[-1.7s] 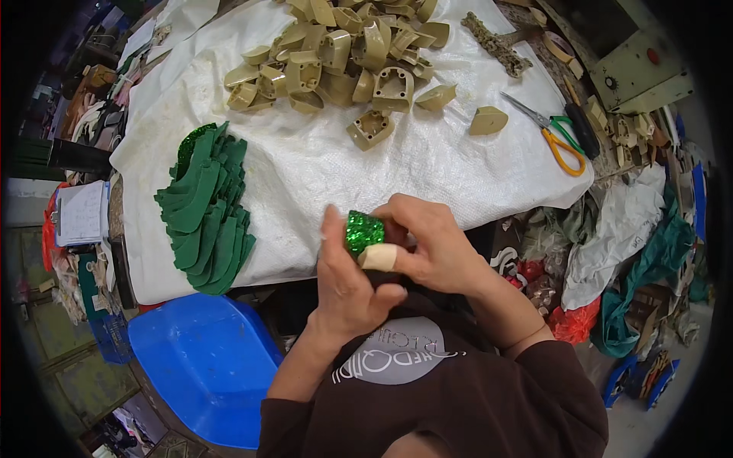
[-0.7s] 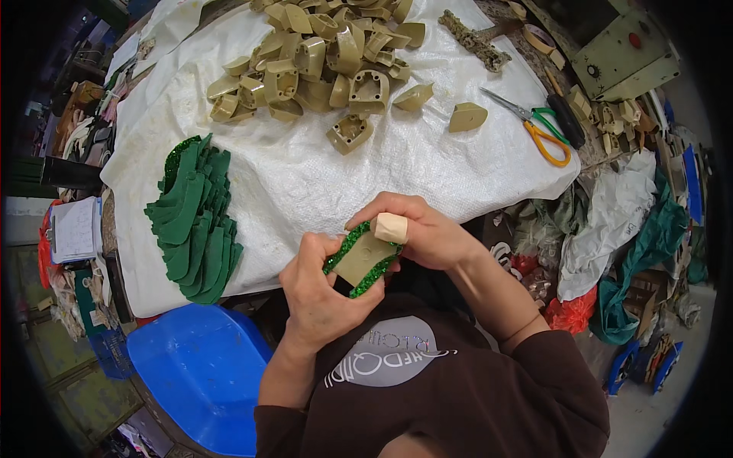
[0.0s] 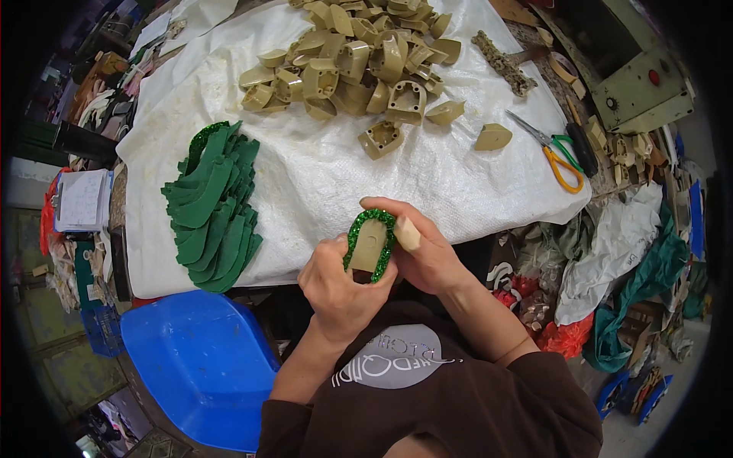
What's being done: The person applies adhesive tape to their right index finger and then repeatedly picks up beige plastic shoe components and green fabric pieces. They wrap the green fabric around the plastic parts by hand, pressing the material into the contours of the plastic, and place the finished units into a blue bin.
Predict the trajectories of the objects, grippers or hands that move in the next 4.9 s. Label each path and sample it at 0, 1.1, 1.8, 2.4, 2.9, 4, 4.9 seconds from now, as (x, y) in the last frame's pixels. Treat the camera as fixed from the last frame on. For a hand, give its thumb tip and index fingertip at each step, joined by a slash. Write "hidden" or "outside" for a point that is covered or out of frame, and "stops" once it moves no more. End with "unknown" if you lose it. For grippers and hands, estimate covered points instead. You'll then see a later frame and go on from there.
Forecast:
heel wrapped in green glitter fabric: (369, 244) (237, 317) (200, 344) stops
beige plastic heel: (494, 137) (494, 137) (494, 137) (528, 161) (363, 253) (358, 229) (356, 254)
green fabric strip: hidden (195, 209) (292, 232) (327, 218) (326, 234) (358, 219) (343, 246)
left hand: (387, 248)/(350, 245) (239, 326)/(231, 327) (275, 230)/(304, 200) (301, 222)/(330, 194) (318, 241)/(350, 214) (341, 249)/(342, 225) (349, 266)/(352, 265)
right hand: (386, 227)/(361, 208) (253, 208)/(228, 200) (372, 227)/(354, 211) (529, 168)/(539, 143) (383, 242)/(375, 236) (385, 254)/(371, 240) (379, 267)/(361, 252)

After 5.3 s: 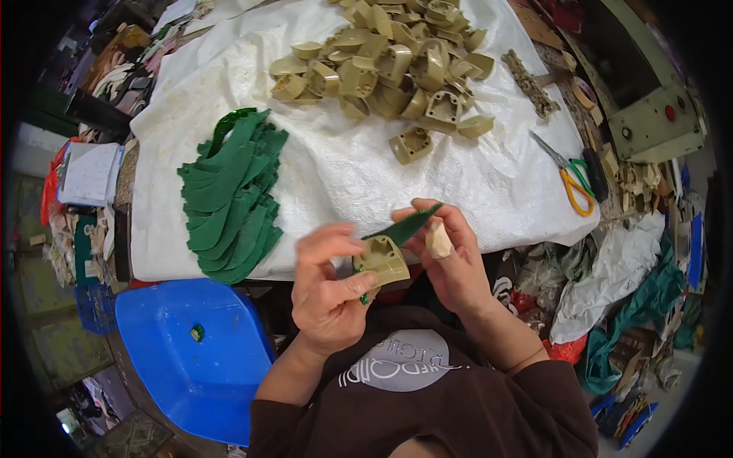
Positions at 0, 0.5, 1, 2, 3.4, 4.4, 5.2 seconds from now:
beige plastic heel: (381, 261) (400, 253) (399, 274) (410, 258) (399, 252) (411, 262) (413, 253)
green fabric strip: (395, 231) (393, 238) (399, 254) (393, 260) (386, 234) (406, 242) (420, 224)
left hand: (379, 274)/(374, 276) (396, 270)/(395, 272) (394, 280)/(383, 283) (409, 260)/(394, 252) (368, 245)/(364, 199) (387, 279)/(393, 234) (415, 259)/(387, 242)
right hand: (432, 224)/(413, 210) (430, 255)/(402, 236) (412, 270)/(393, 234) (412, 262)/(411, 242) (403, 261)/(380, 226) (421, 233)/(413, 240) (433, 216)/(397, 215)

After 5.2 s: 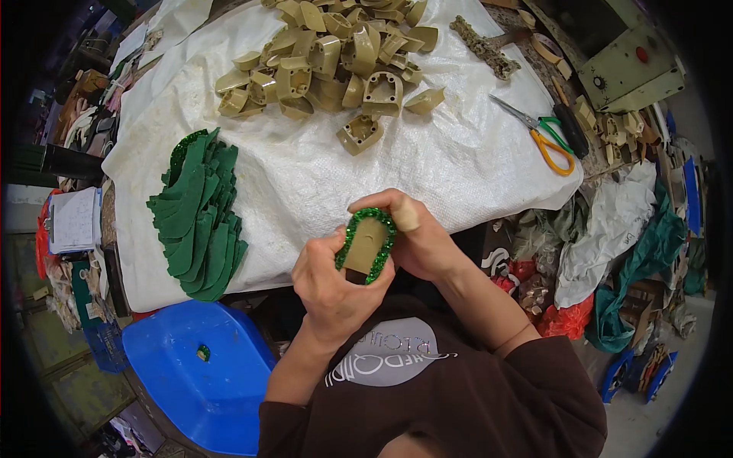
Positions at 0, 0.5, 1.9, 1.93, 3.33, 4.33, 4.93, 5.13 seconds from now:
beige plastic heel: (365, 246) (362, 242) (223, 336) stops
green fabric strip: (371, 214) (364, 211) (225, 343) stops
beige plastic heel: (360, 134) (360, 134) (360, 134) (360, 134) (360, 134) (360, 129) (401, 166) (404, 177)
green fabric strip: hidden hidden (178, 190) (179, 190) (179, 190) (292, 224) (292, 219) (299, 222)
left hand: (381, 249)/(345, 237) (374, 243)/(330, 238) (224, 255)/(205, 235) (224, 256)/(206, 236) (214, 258)/(193, 231) (265, 230)/(291, 200) (278, 228)/(292, 197) (269, 229)/(289, 196)
right hand: (385, 203)/(350, 208) (367, 235)/(341, 207) (218, 190)/(211, 193) (219, 190)/(212, 193) (215, 180)/(206, 183) (361, 155)/(346, 139) (430, 167)/(404, 143) (423, 173)/(392, 152)

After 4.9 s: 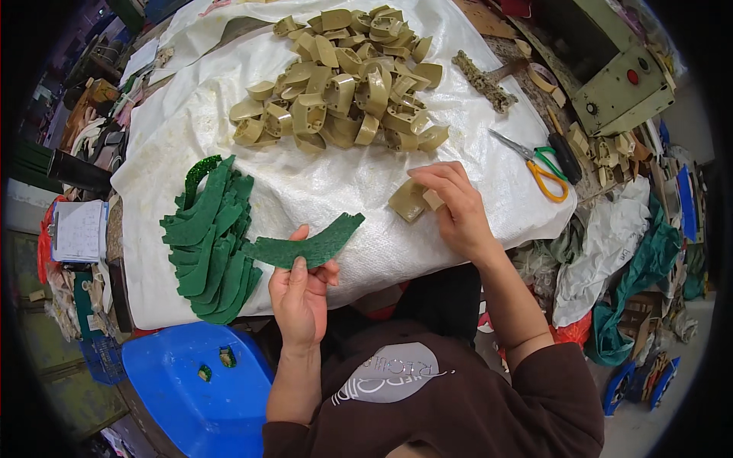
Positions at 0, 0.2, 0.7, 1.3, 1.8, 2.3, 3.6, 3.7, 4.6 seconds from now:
beige plastic heel: (409, 200) (411, 210) (411, 267) (357, 279) (346, 267) (349, 254) (361, 282) (362, 283) (369, 285)
green fabric strip: (306, 248) (314, 251) (323, 254) (328, 266) (327, 261) (346, 238) (376, 265) (377, 265) (356, 279)
left hand: (294, 256)/(305, 227) (285, 257)/(304, 226) (301, 263)/(321, 232) (318, 279)/(343, 245) (305, 279)/(313, 255) (337, 283)/(332, 251) (357, 293)/(355, 291) (355, 291)/(356, 288) (366, 289)/(356, 288)
right hand: (434, 200)/(412, 179) (428, 206)/(400, 186) (426, 260)/(425, 234) (380, 264)/(370, 258) (377, 270)/(359, 260) (380, 261)/(362, 253) (407, 261)/(384, 250) (407, 262)/(384, 249) (372, 271)/(352, 247)

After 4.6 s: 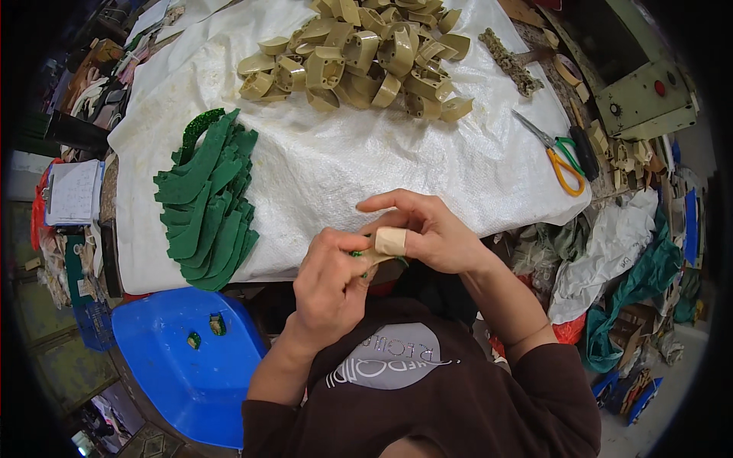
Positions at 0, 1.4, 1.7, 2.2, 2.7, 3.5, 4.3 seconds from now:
beige plastic heel: (378, 259) (364, 254) (368, 265) (345, 252) (342, 245) (363, 263) (362, 241)
green fabric strip: (362, 251) (345, 242) (348, 247) (334, 228) (328, 219) (352, 278) (368, 212)
left hand: (372, 263)/(362, 261) (363, 258)/(355, 200) (345, 276)/(352, 198) (336, 249)/(333, 199) (283, 261)/(326, 188) (368, 279)/(374, 226) (387, 243)/(356, 232)
right hand: (381, 243)/(360, 216) (373, 284)/(368, 225) (378, 233)/(357, 233) (377, 260)/(346, 235) (396, 234)/(367, 192) (386, 239)/(389, 236) (401, 211)/(364, 210)

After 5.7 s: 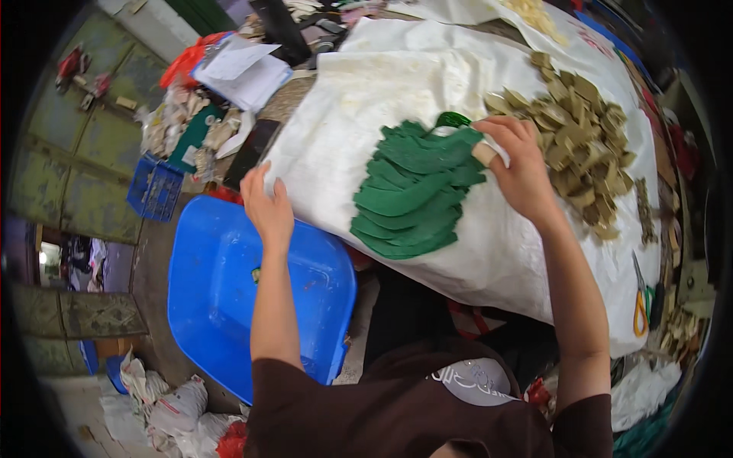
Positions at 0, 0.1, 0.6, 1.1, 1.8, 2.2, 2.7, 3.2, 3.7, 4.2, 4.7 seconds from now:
beige plastic heel: (606, 231) (606, 231) (606, 231) (606, 231) (606, 231) (600, 238) (603, 260) (581, 293) (552, 297) (544, 282) (538, 279)
green glitter fabric strip: (451, 119) (451, 119) (432, 107) (517, 155) (500, 246) (515, 258) (513, 257) (513, 259) (518, 272) (522, 266) (530, 270)
left hand: (278, 183)/(267, 162) (261, 168)/(243, 152) (267, 159)/(241, 135) (459, 226)/(457, 176) (504, 245)/(508, 227) (505, 249)/(521, 240) (501, 246)/(518, 240) (502, 255)/(522, 248) (513, 272)/(536, 265) (513, 271)/(520, 250) (517, 287)/(528, 268)
right hand: (485, 151)/(477, 126) (480, 137)/(464, 109) (474, 109)/(460, 95) (538, 180)/(537, 165) (613, 249)/(621, 227) (599, 257)/(607, 239) (600, 269)/(610, 251) (569, 299)/(594, 278) (542, 293)/(563, 288) (534, 295)/(548, 276) (532, 302)/(535, 285)

